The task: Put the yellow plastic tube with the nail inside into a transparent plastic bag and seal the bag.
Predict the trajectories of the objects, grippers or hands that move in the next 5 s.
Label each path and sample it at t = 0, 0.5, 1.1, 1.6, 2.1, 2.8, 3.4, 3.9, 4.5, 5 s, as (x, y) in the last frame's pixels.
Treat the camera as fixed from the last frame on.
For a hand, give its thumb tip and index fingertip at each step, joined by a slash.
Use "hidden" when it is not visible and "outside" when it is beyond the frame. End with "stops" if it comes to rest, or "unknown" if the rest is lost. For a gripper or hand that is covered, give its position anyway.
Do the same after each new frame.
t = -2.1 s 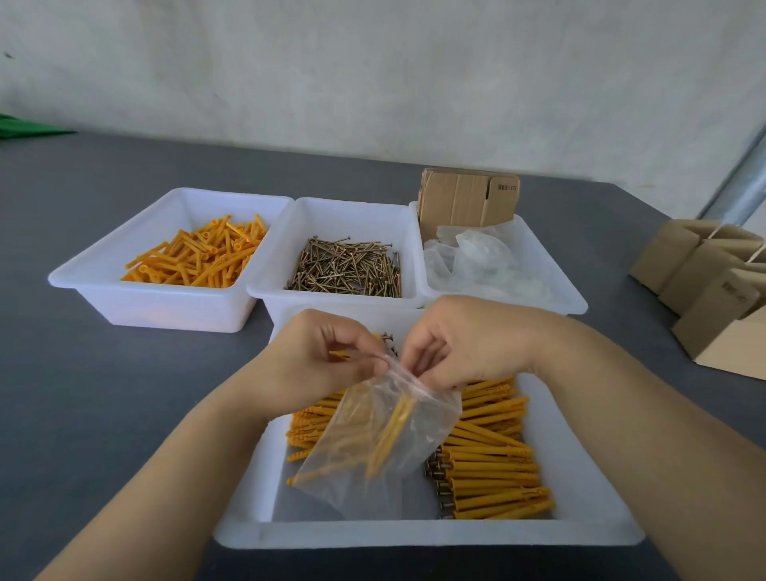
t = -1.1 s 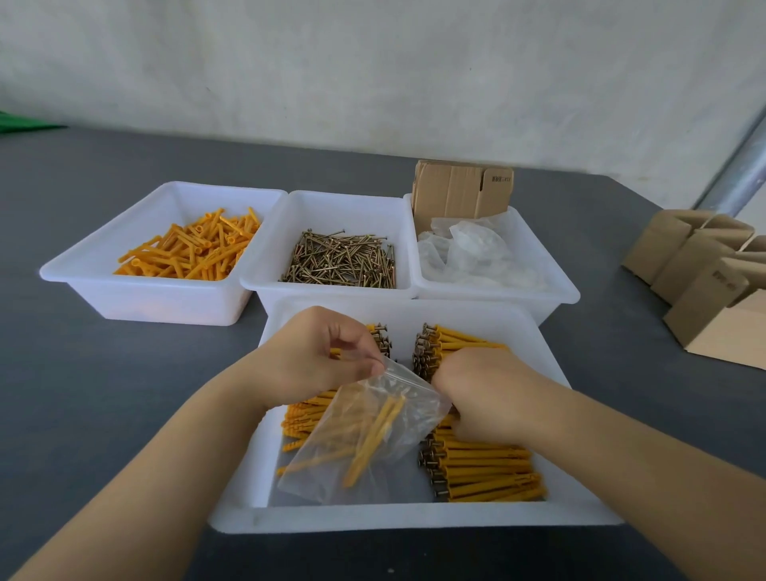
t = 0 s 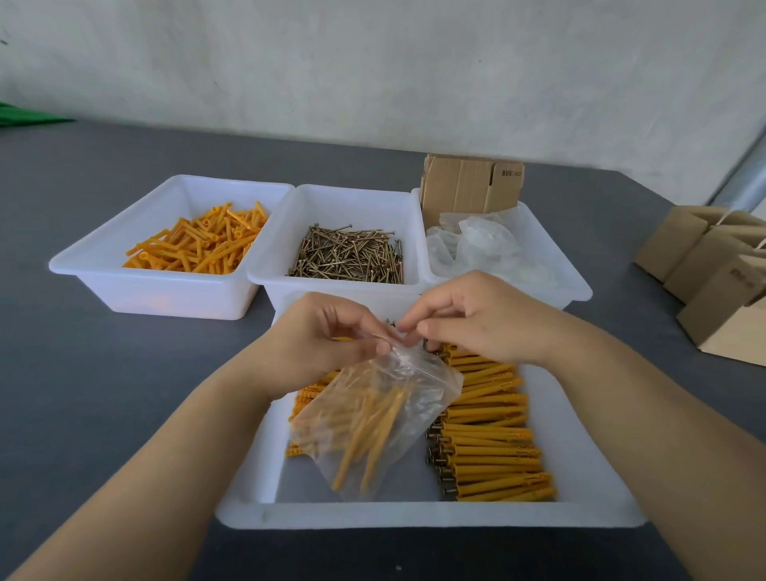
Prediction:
bunch of yellow tubes with nails: hidden hidden (469, 302) (398, 407) (403, 406) hidden hidden hidden hidden hidden
bunch of yellow tubes with nails: hidden hidden hidden hidden hidden (496, 309) (384, 406) hidden hidden hidden
bunch of yellow tubes with nails: hidden hidden hidden hidden hidden hidden hidden (481, 433) (465, 432) (466, 303)
right hand: (416, 326)/(395, 327) (470, 352)/(467, 354) (469, 297)/(463, 285) (414, 332)/(410, 347) (471, 393)/(458, 380) (488, 310)/(480, 297) (411, 337)/(392, 355) (450, 316)/(440, 322) (471, 443)/(476, 430) (464, 298)/(465, 287)

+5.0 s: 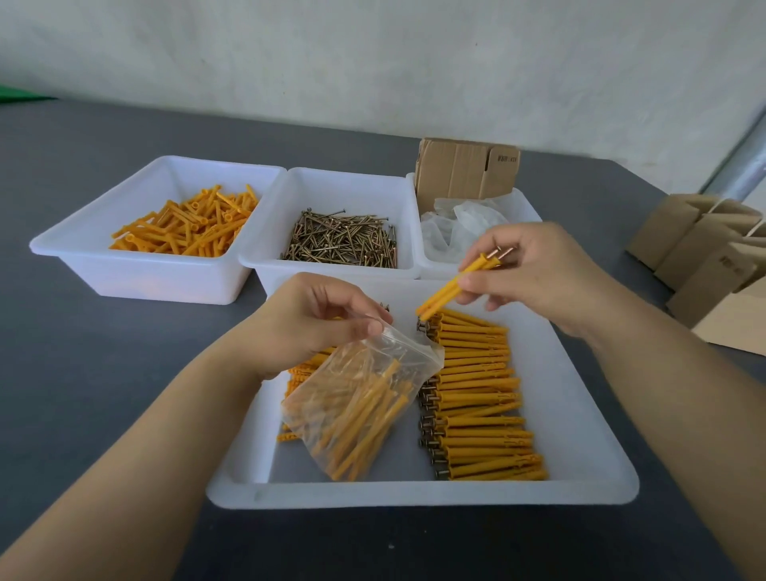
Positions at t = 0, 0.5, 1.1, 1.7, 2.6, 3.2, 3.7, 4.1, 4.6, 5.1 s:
bunch of yellow tubes with nails: (461, 285) (442, 296) hidden hidden hidden hidden hidden hidden hidden hidden
bunch of yellow tubes with nails: hidden hidden hidden hidden (455, 423) (415, 310) (369, 385) hidden hidden hidden
right hand: (459, 281)/(460, 270) (449, 289)/(440, 285) (404, 310)/(373, 316) (455, 433)/(443, 416) (468, 426)/(454, 420) (425, 298)/(422, 287) (407, 337)/(374, 342) (388, 332)/(385, 326) (456, 440)/(443, 421) (471, 448)/(468, 436)

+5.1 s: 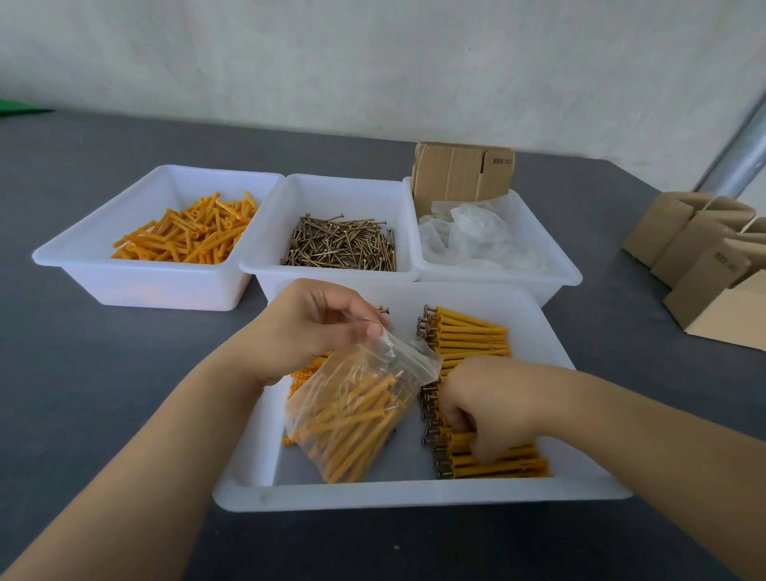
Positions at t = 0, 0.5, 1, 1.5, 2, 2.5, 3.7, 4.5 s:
bunch of yellow tubes with nails: (462, 441) (452, 291) (361, 377) hidden hidden hidden hidden hidden
bunch of yellow tubes with nails: hidden hidden hidden hidden hidden (461, 435) (375, 362) hidden
right hand: (473, 448)/(470, 436) (458, 286)/(454, 277) (413, 339)/(372, 337) (411, 337)/(413, 329) (458, 433)/(455, 428) (476, 446)/(481, 435) (398, 322)/(380, 333) (455, 391)/(458, 385)

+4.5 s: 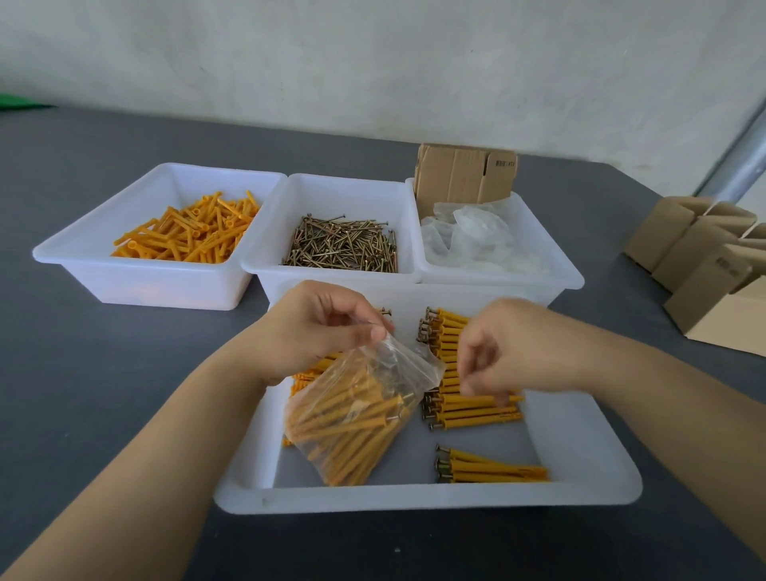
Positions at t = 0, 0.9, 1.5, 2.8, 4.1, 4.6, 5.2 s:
bunch of yellow tubes with nails: (485, 462) (475, 438) (407, 336) hidden hidden hidden hidden
bunch of yellow tubes with nails: (491, 476) (491, 476) (491, 476) (491, 476) (437, 306) (353, 369) hidden
left hand: (381, 332)/(383, 331) (383, 333)/(384, 333) (383, 330)/(385, 329) (380, 325)/(377, 330) (382, 330)/(382, 330) (378, 327)/(380, 331) (370, 311)/(371, 316)
right hand: (457, 394)/(461, 388) (483, 453)/(470, 441) (418, 325)/(411, 318) (383, 345)/(378, 343) (445, 294)/(441, 286) (396, 337)/(374, 327) (403, 369)/(411, 364)

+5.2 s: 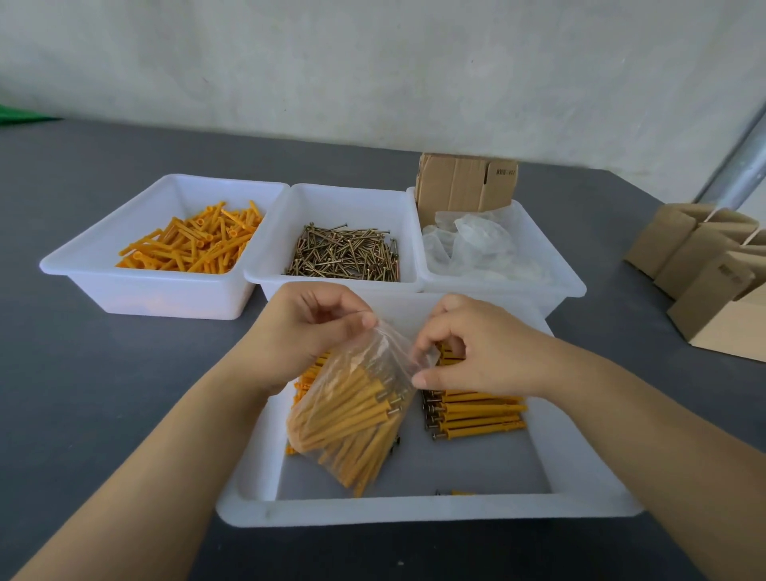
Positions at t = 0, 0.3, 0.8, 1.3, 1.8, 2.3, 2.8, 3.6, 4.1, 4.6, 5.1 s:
transparent zip bag: (358, 405) (383, 390) (394, 395) (389, 394) (391, 399) (390, 400) (390, 400) (393, 399) (397, 400) stops
left hand: (373, 321)/(374, 326) (362, 326)/(362, 324) (371, 330)/(350, 323) (386, 347)/(388, 326) (386, 360)/(394, 350) (419, 341)/(421, 342) (431, 335)/(426, 340) (418, 331)/(422, 336) (427, 327)/(429, 335) (416, 331)/(419, 336) (416, 333)/(419, 340)
right hand: (406, 379)/(414, 374) (447, 349)/(449, 346) (447, 343)/(450, 321) (442, 339)/(433, 320) (435, 350)/(435, 356) (437, 342)/(437, 342) (437, 339)/(438, 338) (438, 336)/(439, 337) (435, 339)/(437, 342) (433, 341)/(436, 343) (430, 345)/(435, 347)

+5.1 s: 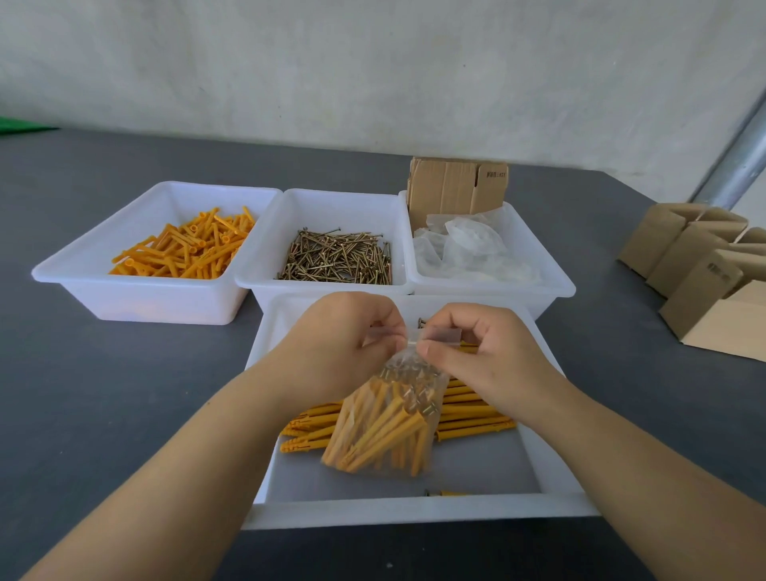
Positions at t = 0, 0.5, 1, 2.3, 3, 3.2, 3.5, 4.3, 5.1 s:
transparent zip bag: (388, 404) (391, 406) (396, 405) (405, 403) (408, 404) (409, 404) (409, 404) (384, 394) (374, 381)
left hand: (402, 335)/(404, 342) (401, 338)/(401, 343) (397, 335)/(396, 339) (405, 347)/(395, 345) (396, 339)/(378, 332) (409, 343)/(406, 339) (416, 345)/(418, 345) (400, 346)/(397, 338) (360, 274)/(403, 301)
right hand: (416, 347)/(420, 349) (413, 348)/(419, 351) (415, 344)/(419, 347) (416, 345)/(419, 356) (420, 344)/(419, 354) (420, 344)/(422, 356) (411, 344)/(423, 358) (440, 339)/(437, 347) (408, 346)/(396, 326)

